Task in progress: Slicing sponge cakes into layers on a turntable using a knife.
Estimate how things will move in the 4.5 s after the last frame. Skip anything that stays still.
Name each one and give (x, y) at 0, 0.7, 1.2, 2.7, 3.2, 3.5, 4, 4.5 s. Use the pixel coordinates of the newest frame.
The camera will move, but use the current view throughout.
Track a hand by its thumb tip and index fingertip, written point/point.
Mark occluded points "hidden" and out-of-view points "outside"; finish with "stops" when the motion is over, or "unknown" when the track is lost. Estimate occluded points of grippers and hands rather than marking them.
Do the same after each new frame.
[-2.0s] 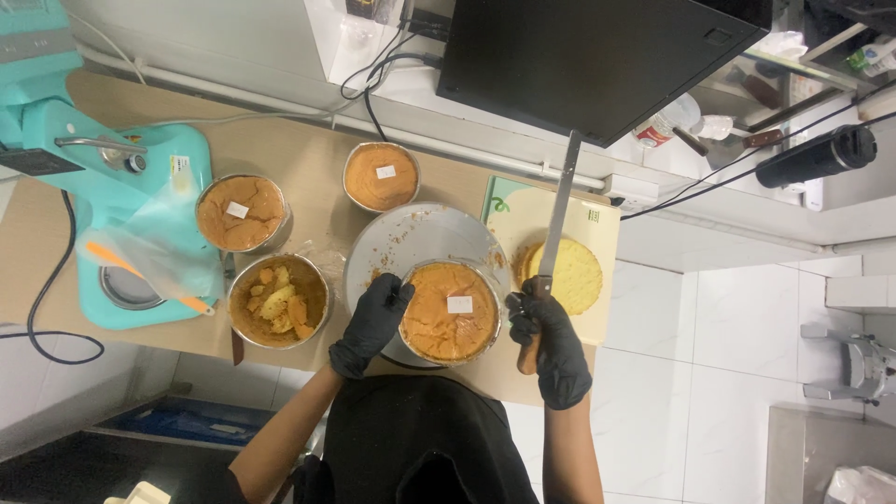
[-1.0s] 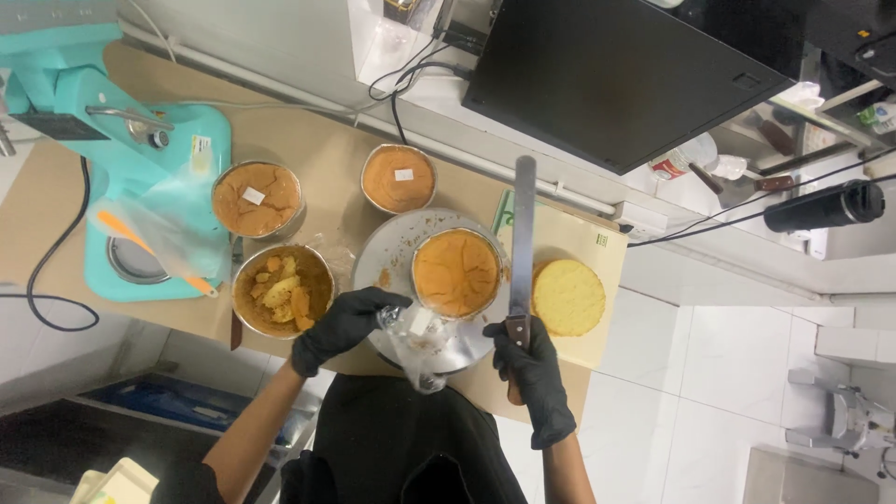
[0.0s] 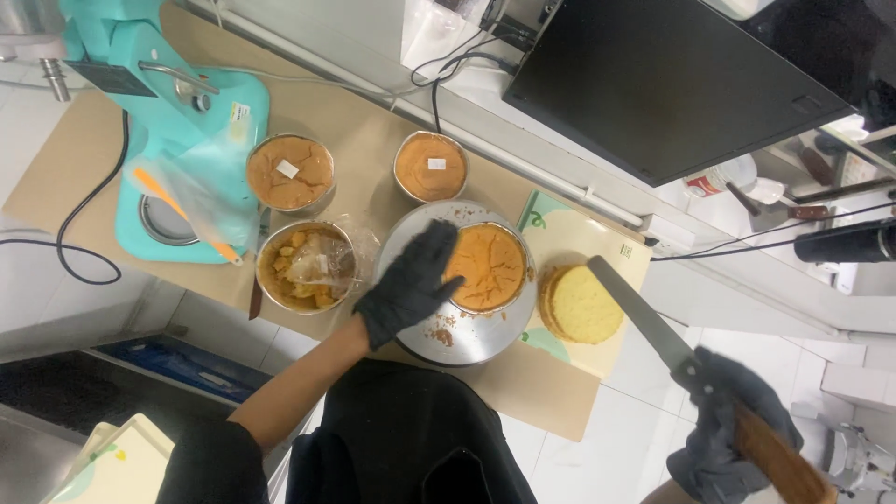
long knife with wooden handle: (689, 367) (595, 266) (563, 269) (634, 307) (573, 284) (547, 269) (553, 277) (566, 284)
left hand: (458, 280)/(453, 232) (502, 294)/(502, 238) (503, 295)/(501, 240) (495, 278)/(482, 229) (485, 307)/(498, 245) (488, 307)/(500, 246) (504, 301)/(503, 240) (512, 294)/(495, 236)
right hand: (703, 385)/(704, 364) (596, 264)/(604, 253) (548, 260)/(544, 254) (653, 297)/(656, 284) (582, 282)/(585, 274) (549, 257)/(545, 245) (557, 268)/(551, 255) (567, 274)/(563, 261)

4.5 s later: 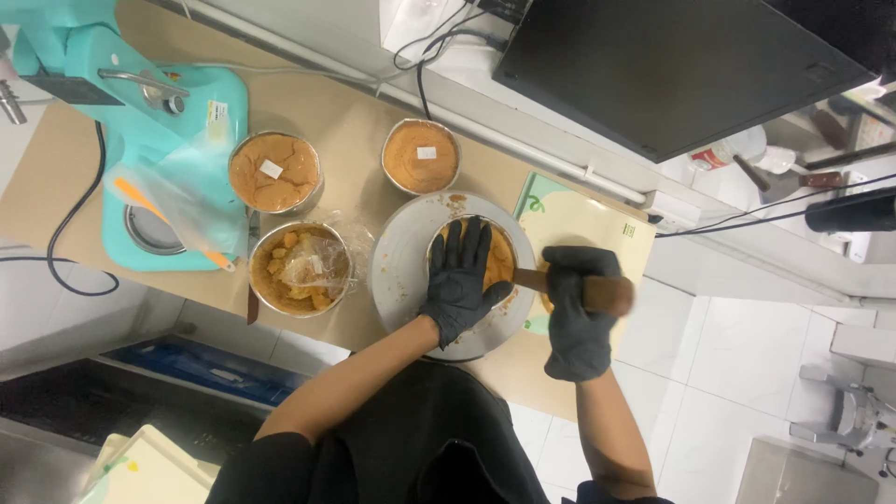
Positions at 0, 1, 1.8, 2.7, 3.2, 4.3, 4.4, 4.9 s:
long knife with wooden handle: (560, 286) (545, 285) (539, 287) (562, 309) (544, 298) (550, 301) (558, 303) (553, 295)
left hand: (507, 292)/(485, 234) (497, 276)/(502, 233) (493, 273)/(489, 231) (490, 289)/(510, 258) (494, 284)/(500, 244) (504, 279)/(511, 242) (498, 282)/(509, 242) (491, 293)/(509, 262)
right hand: (561, 274)/(556, 262) (547, 268)/(543, 257) (536, 267)/(541, 261) (555, 290)/(568, 285) (546, 275)/(554, 274) (547, 278)/(557, 278) (554, 279)/(565, 280) (542, 272)/(554, 275)

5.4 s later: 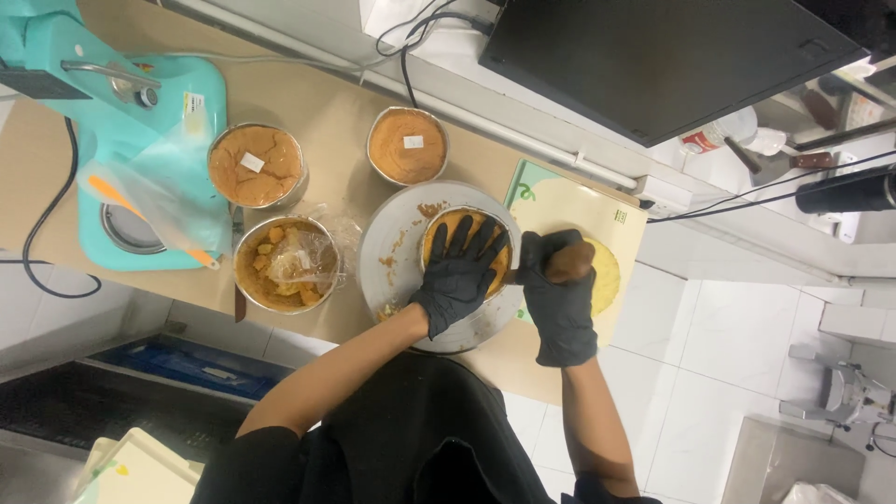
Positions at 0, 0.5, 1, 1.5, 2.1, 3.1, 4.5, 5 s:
long knife with wooden handle: (539, 272) (558, 282) (570, 285) (556, 284) (543, 290) (686, 382) (550, 301) (548, 287)
left hand: (493, 276)/(500, 237) (490, 278)/(513, 252) (493, 269)/(503, 233) (477, 276)/(499, 243) (484, 271)/(491, 230) (479, 323)/(485, 284) (460, 259)/(434, 221) (463, 258)/(432, 212)
right hand: (528, 248)/(543, 253) (545, 256)/(564, 258) (563, 258)/(579, 260) (549, 254)/(564, 259) (527, 271)/(542, 272) (771, 393)/(742, 383) (480, 254)/(507, 247) (492, 257)/(503, 253)

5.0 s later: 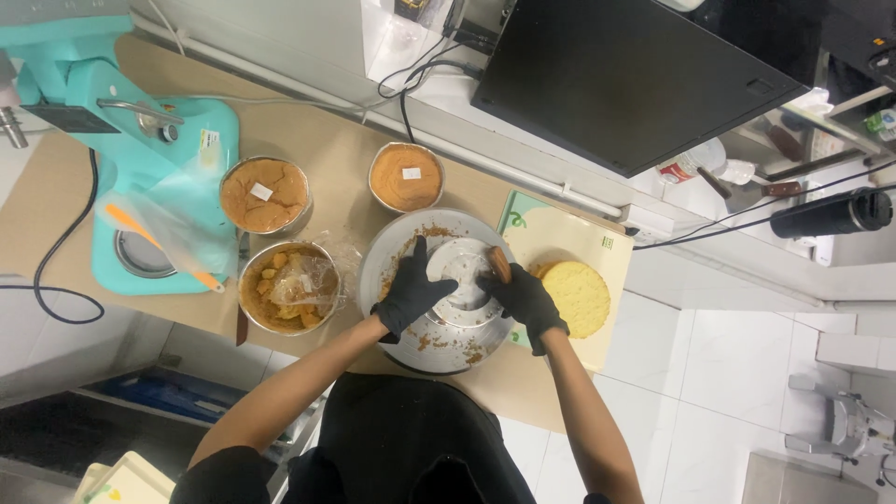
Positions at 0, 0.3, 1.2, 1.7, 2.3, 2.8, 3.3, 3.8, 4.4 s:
long knife with wooden handle: (536, 311) (530, 317) (556, 328) (558, 331) (544, 339) (542, 275) (594, 298) (567, 328) (625, 397)
round metal cake tin: (463, 283) (459, 288) (460, 296) (458, 300) (449, 315) (479, 271) (302, 243) (290, 281) (290, 284)
left hand: (453, 284)/(423, 241) (468, 307)/(483, 299) (477, 306)/(472, 306) (460, 313)/(455, 309) (472, 315)/(469, 309) (484, 328)/(486, 293) (234, 267)/(260, 260) (245, 305)/(257, 300) (428, 334)/(426, 266)
right hand: (481, 282)/(492, 278) (485, 289)/(490, 290) (488, 306)/(495, 256) (489, 312)/(489, 261) (472, 326)/(479, 265) (509, 262)/(520, 233) (564, 285)/(565, 272) (559, 334)/(559, 311) (634, 462)/(650, 405)

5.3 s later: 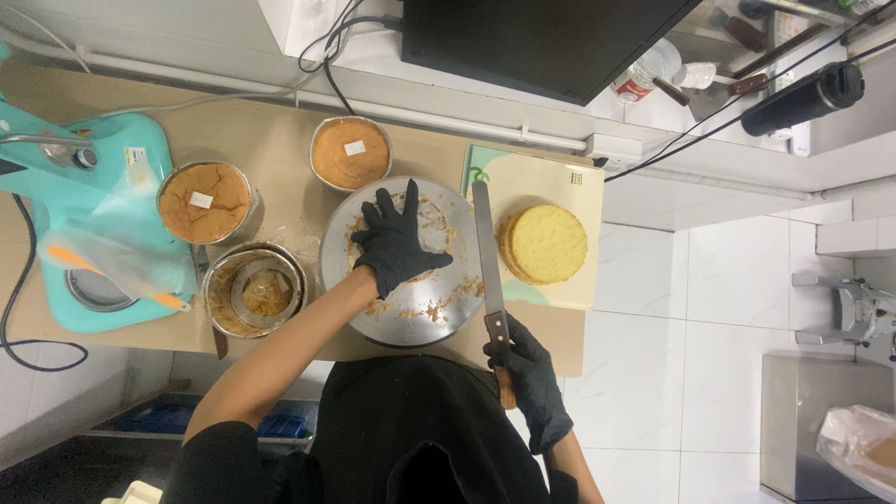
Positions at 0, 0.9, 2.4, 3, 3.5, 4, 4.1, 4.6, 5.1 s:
long knife with wooden handle: (493, 291) (455, 288) (432, 288) (467, 247) (487, 273) (481, 289) (482, 289) (465, 295) (482, 297)
round sponge cake: (400, 245) (400, 251) (422, 241) (399, 238) (399, 238) (393, 243) (394, 238) (389, 213) (403, 245)
round removable tin base with cake crust: (400, 244) (400, 248) (437, 260) (328, 188) (246, 298) stops
left hand: (449, 264)/(412, 184) (392, 303)/(404, 212) (379, 278)/(342, 253) (289, 223)/(289, 205) (238, 311)/(195, 291) (405, 288)/(406, 226) (399, 287)/(407, 224) (390, 257)/(373, 190) (352, 252)/(393, 237)
right hand: (497, 354)/(501, 317) (468, 333)/(461, 303) (459, 331)/(448, 309) (497, 299)/(493, 262) (509, 317)/(505, 287) (507, 338)/(503, 308) (509, 340)/(503, 311) (484, 344)/(480, 307) (515, 377)/(507, 319)

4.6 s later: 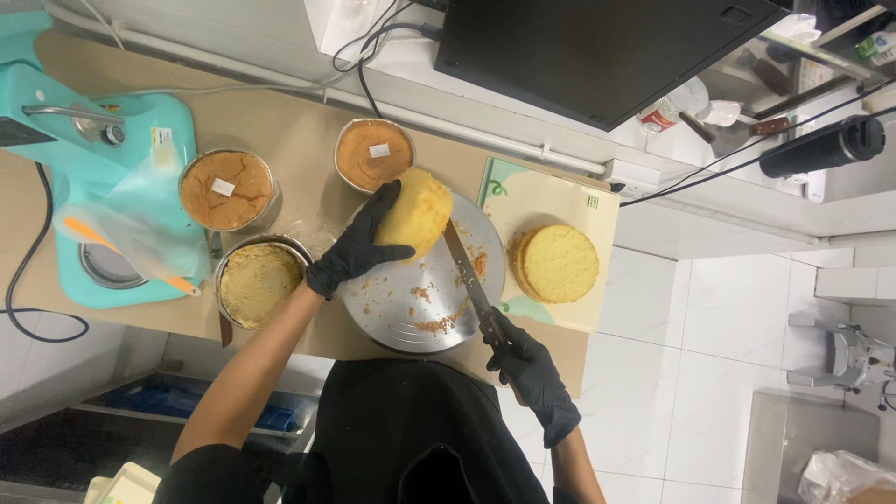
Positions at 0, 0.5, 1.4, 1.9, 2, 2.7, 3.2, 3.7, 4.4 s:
long knife with wooden handle: (480, 302) (501, 306) (480, 294) (476, 280) (475, 276) (476, 305) (477, 331) (477, 344) (471, 336)
round sponge cake: (413, 214) (423, 247) (419, 246) stops
left hand: (410, 257)/(400, 189) (374, 249)/(413, 238) (436, 267)/(424, 211) (438, 268)/(425, 215) (437, 267)/(425, 214) (439, 262)/(422, 215) (437, 259)/(418, 214) (440, 259)/(418, 214) (408, 293)/(386, 226)
right hand: (496, 353)/(494, 316) (527, 390)/(523, 331) (491, 344)/(487, 315) (492, 331)/(485, 301) (492, 332)/(485, 299) (496, 352)/(488, 323) (500, 383)/(494, 343) (512, 404)/(495, 358) (494, 380)/(489, 343)

